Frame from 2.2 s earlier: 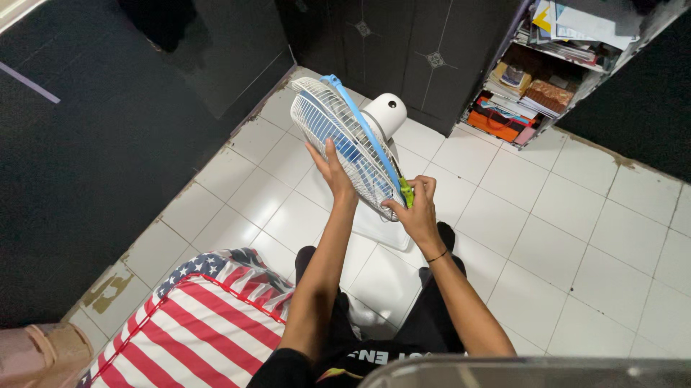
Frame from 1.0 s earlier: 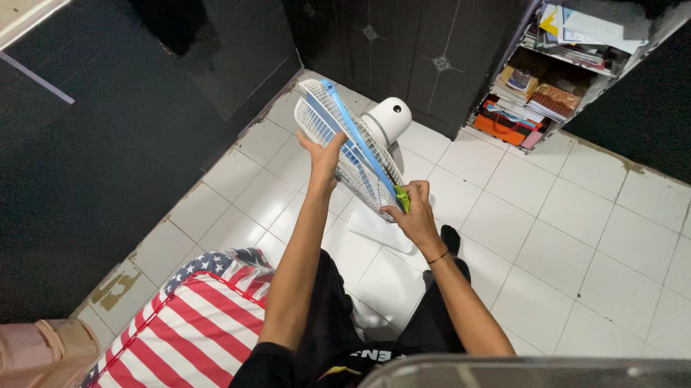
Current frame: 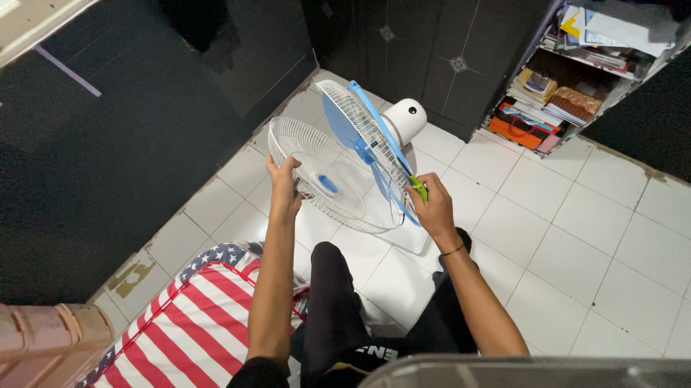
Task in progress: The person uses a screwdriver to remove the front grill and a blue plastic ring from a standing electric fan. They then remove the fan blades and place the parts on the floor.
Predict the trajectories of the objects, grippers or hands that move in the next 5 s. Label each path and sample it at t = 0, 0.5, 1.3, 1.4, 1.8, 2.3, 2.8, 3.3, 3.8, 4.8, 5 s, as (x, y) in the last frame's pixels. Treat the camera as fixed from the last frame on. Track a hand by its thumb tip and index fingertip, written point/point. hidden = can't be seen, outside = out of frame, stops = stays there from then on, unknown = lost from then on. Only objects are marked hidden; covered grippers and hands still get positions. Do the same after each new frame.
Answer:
white wire fan grill with blue center cap: (327, 182) (303, 180) (236, 154) (224, 145) (243, 70) (432, 51) (571, 86) (524, 150) (487, 195) (473, 188) (473, 188)
blue plastic ring: (389, 148) (402, 156) (399, 165) stops
green-handled screwdriver: (417, 185) (438, 169) (456, 170) (448, 169) (426, 154) (594, 152) outside (604, 190) (526, 216) (506, 199) (498, 191)
left hand: (296, 163)/(271, 151) (250, 177)/(236, 158) (155, 202)/(111, 174) (147, 205)/(95, 176) (168, 199)/(124, 155) (352, 146)/(320, 87) (500, 117)/(475, 98) (496, 183)/(483, 173) (462, 201)/(457, 195) (456, 197)/(454, 191) (469, 199)/(469, 191)
right hand: (406, 187)/(416, 185) (428, 172)/(439, 169) (444, 167)/(450, 177) (432, 165)/(436, 178) (418, 138)/(406, 124) (567, 146)/(583, 109) outside (597, 184)/(607, 176) (519, 211)/(526, 210) (499, 197)/(498, 196) (491, 191)/(487, 189)

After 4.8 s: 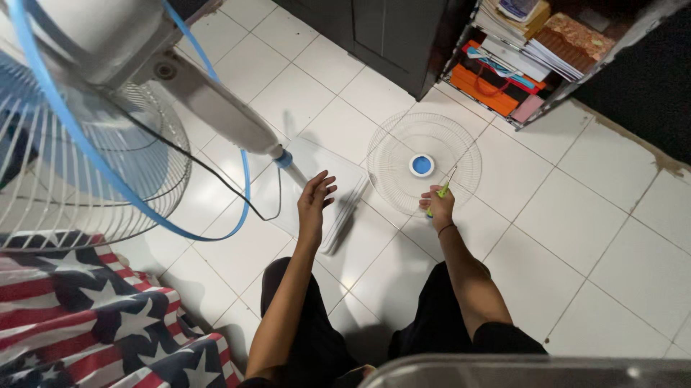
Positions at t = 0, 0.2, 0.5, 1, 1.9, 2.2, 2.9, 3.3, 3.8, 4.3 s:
blue plastic ring: (132, 119) (132, 119) (132, 119) (132, 119) (84, 32) (33, 15) (111, 61) (119, 61) (120, 64) (127, 67)
green-handled screwdriver: (443, 191) (417, 178) (358, 175) (272, 99) outside outside outside outside outside outside
left hand: (324, 186)/(327, 173) (315, 195)/(321, 179) (268, 235)/(271, 220) (35, 149)/outside outside outside outside outside outside outside
right hand: (432, 187)/(432, 184) (405, 177)/(401, 174) (336, 177)/(339, 183) (238, 98)/(244, 105) outside outside outside outside outside outside

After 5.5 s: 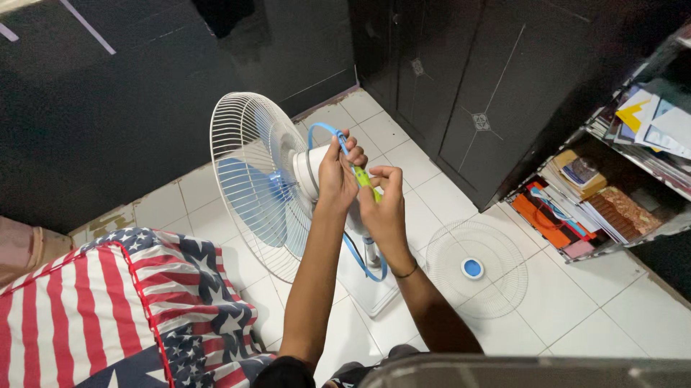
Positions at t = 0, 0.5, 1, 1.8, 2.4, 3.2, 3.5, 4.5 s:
right hand: (360, 184)/(374, 168) (364, 193)/(377, 211) (361, 189)/(376, 198) (362, 197)/(382, 180) (358, 189)/(372, 192) (362, 186)/(379, 164) (368, 183)/(374, 175) (365, 191)/(381, 181)

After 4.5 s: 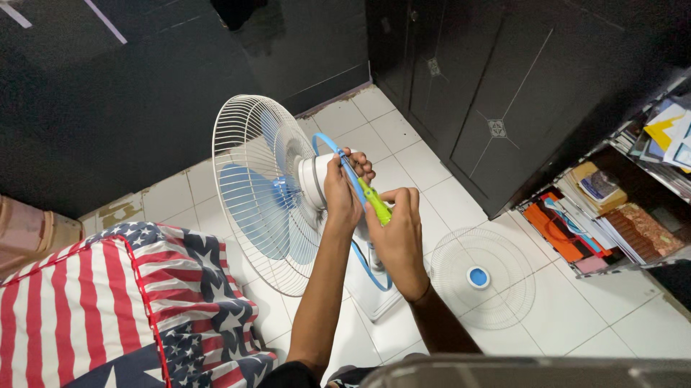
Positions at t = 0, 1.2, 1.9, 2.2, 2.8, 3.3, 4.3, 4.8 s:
green-handled screwdriver: (368, 193) (375, 194) (379, 197) (381, 198) (386, 199) (381, 200) stops
right hand: (367, 207)/(385, 197) (373, 204)/(389, 194) (382, 206)/(386, 200) (382, 210)/(395, 208) (387, 209)/(400, 209) (387, 210)/(390, 211) (382, 212)/(392, 219) (387, 209)/(389, 213)

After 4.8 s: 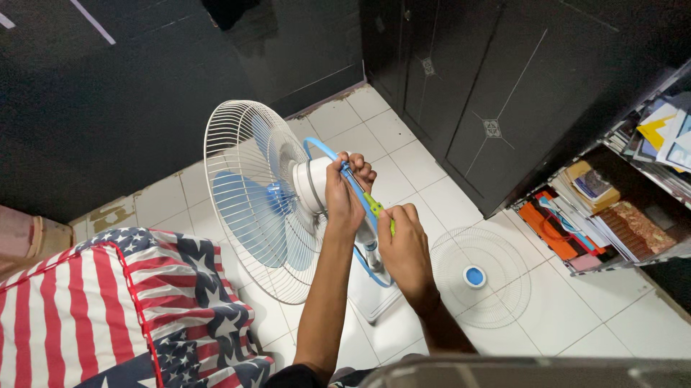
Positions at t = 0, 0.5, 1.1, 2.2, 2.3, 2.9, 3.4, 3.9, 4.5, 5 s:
right hand: (383, 214)/(385, 218) (375, 217)/(389, 214) (375, 215)/(389, 213) (373, 218)/(388, 211) (377, 217)/(386, 210) (377, 218)/(387, 205) (381, 209)/(385, 211) (387, 209)/(384, 207) (379, 211)/(389, 202) (369, 208)/(384, 206)

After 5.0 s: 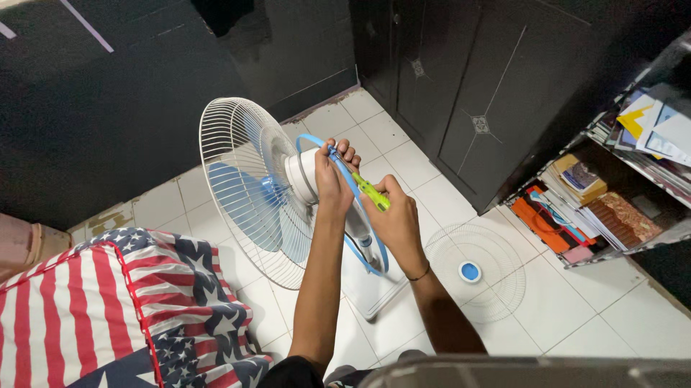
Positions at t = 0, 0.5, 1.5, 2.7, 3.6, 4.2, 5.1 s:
right hand: (361, 194)/(376, 193) (376, 192)/(374, 194) (358, 203)/(377, 198) (359, 203)/(377, 205) stops

